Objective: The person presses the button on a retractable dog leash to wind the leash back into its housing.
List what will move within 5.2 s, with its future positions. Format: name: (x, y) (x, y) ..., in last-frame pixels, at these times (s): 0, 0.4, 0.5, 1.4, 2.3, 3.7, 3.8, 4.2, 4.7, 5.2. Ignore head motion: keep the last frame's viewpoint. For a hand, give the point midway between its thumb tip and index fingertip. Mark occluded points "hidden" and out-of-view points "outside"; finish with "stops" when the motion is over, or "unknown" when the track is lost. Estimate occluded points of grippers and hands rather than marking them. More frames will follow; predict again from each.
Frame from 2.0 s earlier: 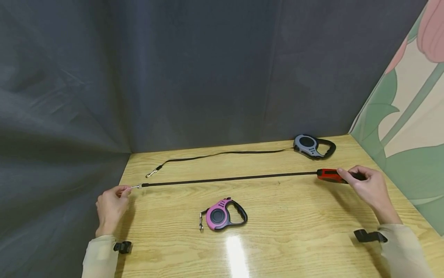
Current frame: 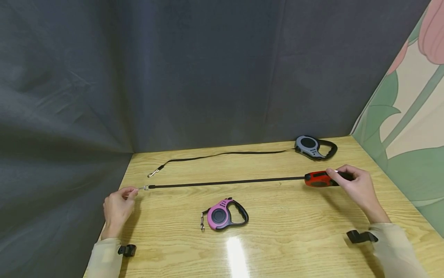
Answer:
red retractable dog leash: (321, 179) (318, 180) (318, 180) (313, 180) (309, 180) (301, 182) stops
left hand: (141, 190) (142, 192) (143, 192) (144, 192) (146, 191) (158, 195) (158, 195) (158, 195) (160, 194) (163, 194)
right hand: (336, 175) (333, 176) (332, 176) (327, 175) (324, 175) (315, 177) stops

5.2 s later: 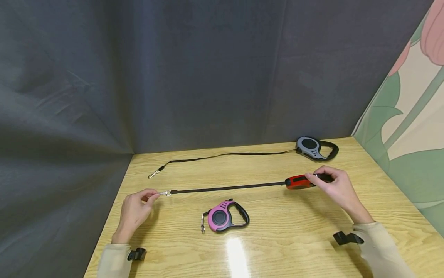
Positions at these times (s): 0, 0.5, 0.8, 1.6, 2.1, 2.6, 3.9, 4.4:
red retractable dog leash: (300, 181) (298, 183) (298, 183) (294, 183) (292, 183) (290, 185) (283, 187) (279, 187)
left hand: (163, 195) (164, 195) (164, 196) (167, 196) (167, 195) (170, 194) (176, 193) (178, 194)
right hand: (314, 178) (312, 179) (311, 178) (307, 179) (304, 179) (302, 181) (295, 183) (291, 184)

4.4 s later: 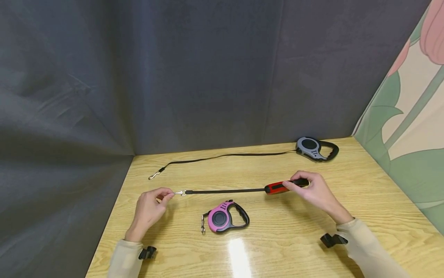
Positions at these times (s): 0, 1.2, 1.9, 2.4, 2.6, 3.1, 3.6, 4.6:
red retractable dog leash: (279, 188) (272, 188) (268, 187) (265, 187) (264, 187) (263, 188) (259, 189) (253, 191)
left hand: (178, 195) (186, 195) (188, 195) (192, 195) (194, 195) (197, 196) (200, 197) (209, 199)
right hand: (291, 184) (284, 185) (280, 184) (277, 184) (276, 184) (274, 185) (271, 186) (265, 189)

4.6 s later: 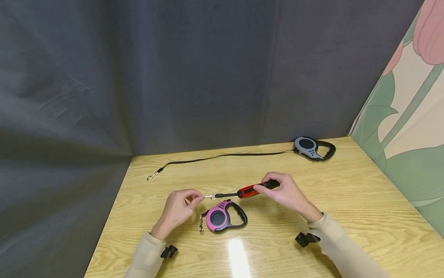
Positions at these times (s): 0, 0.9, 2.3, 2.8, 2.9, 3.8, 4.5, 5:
red retractable dog leash: (251, 191) (245, 193) (254, 196) (255, 198) (255, 197) (267, 199) (271, 208) (271, 209)
left hand: (208, 199) (213, 200) (239, 195) (250, 199) (249, 197) (261, 202) (265, 212) (262, 210)
right hand: (263, 189) (257, 191) (269, 187) (270, 186) (268, 185) (279, 198) (283, 205) (285, 201)

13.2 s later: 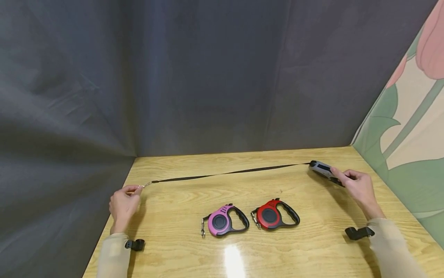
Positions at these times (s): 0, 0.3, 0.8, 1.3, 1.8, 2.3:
gray retractable dog leash: (325, 171) (326, 171) (328, 171) (324, 172) (319, 176) (314, 176)
right hand: (343, 177) (344, 178) (344, 175) (342, 176) (336, 178) (331, 178)

